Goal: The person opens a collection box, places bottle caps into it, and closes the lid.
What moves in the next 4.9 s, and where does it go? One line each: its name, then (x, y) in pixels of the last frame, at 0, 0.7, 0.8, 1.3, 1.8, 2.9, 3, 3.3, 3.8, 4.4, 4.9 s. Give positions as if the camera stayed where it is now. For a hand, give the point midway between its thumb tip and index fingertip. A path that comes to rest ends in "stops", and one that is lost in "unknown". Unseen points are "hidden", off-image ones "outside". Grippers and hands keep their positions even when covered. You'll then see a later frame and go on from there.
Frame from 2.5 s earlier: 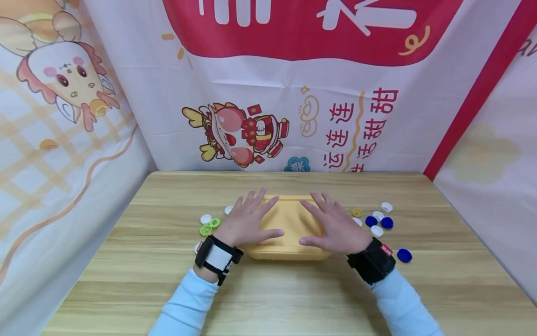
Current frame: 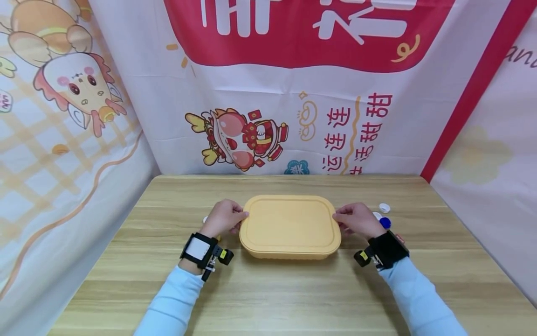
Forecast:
yellow plastic lid: (290, 223) (292, 219) (292, 218) (293, 216) (297, 229) (297, 278) (297, 284) (298, 295) (302, 303) (300, 305) (298, 307)
left hand: (243, 217) (243, 210) (243, 208) (239, 206) (236, 220) (224, 270) (224, 274) (227, 289) (234, 306) (236, 317) (236, 318)
right hand: (329, 215) (332, 211) (332, 211) (341, 209) (352, 229) (360, 281) (359, 287) (359, 299) (358, 307) (354, 315) (353, 316)

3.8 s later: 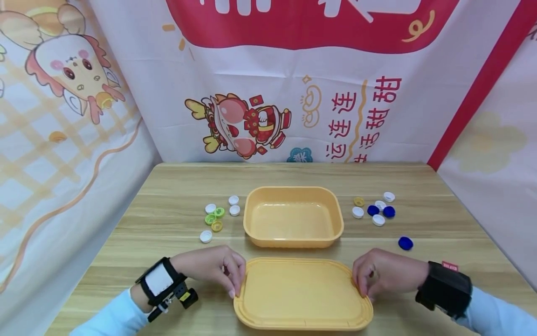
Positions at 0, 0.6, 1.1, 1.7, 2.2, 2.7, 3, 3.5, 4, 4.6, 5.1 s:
left hand: (233, 294) (236, 305) (236, 305) (241, 303) (246, 260) (242, 216) (240, 206) (240, 204) (249, 204) (247, 209) (247, 209)
right hand: (359, 298) (355, 305) (353, 306) (351, 302) (345, 262) (341, 221) (354, 204) (385, 203) (384, 207) (380, 210) (381, 212)

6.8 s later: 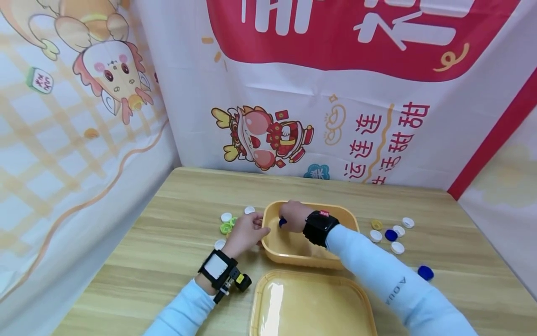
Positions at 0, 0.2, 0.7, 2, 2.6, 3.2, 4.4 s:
blue bottle cap: (425, 273) (425, 273) (425, 273) (425, 273) (425, 273) (426, 265) (396, 223)
right hand: (277, 226) (274, 226) (270, 225) (375, 216) (413, 243) (414, 266) (384, 224)

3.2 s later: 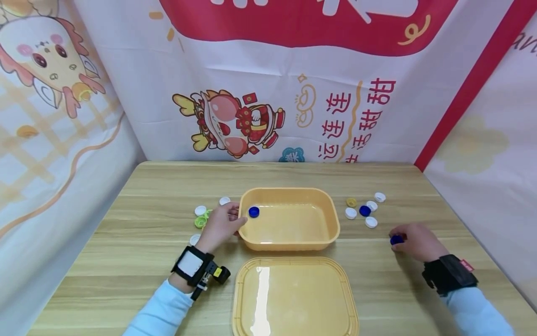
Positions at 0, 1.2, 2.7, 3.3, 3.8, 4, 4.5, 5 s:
blue bottle cap: (397, 240) (367, 203) (269, 212) stops
right hand: (386, 241) (356, 205) (263, 215) (258, 217) (258, 217) (257, 216) (285, 194) (353, 191)

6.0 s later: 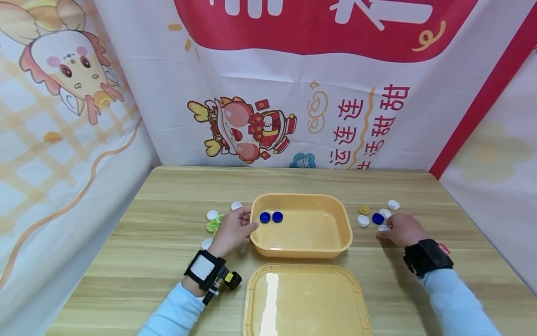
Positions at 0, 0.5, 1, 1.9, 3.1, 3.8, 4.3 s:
white bottle cap: (383, 228) (383, 227) (386, 215) (306, 196) (287, 217) stops
right hand: (377, 236) (377, 234) (378, 219) (300, 201) (282, 218) (283, 218) (305, 196)

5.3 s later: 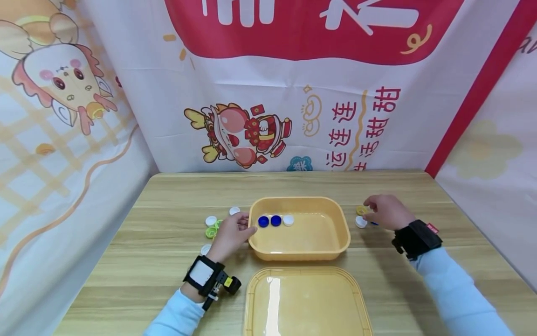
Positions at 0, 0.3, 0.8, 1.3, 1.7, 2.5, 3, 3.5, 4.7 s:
white bottle cap: (361, 221) (361, 221) (359, 221) (358, 220) (361, 203) (317, 204) (278, 224) (265, 229) hidden
right hand: (358, 212) (355, 220) (349, 221) (350, 220) (349, 205) (307, 208) (273, 227) (264, 234) (255, 236)

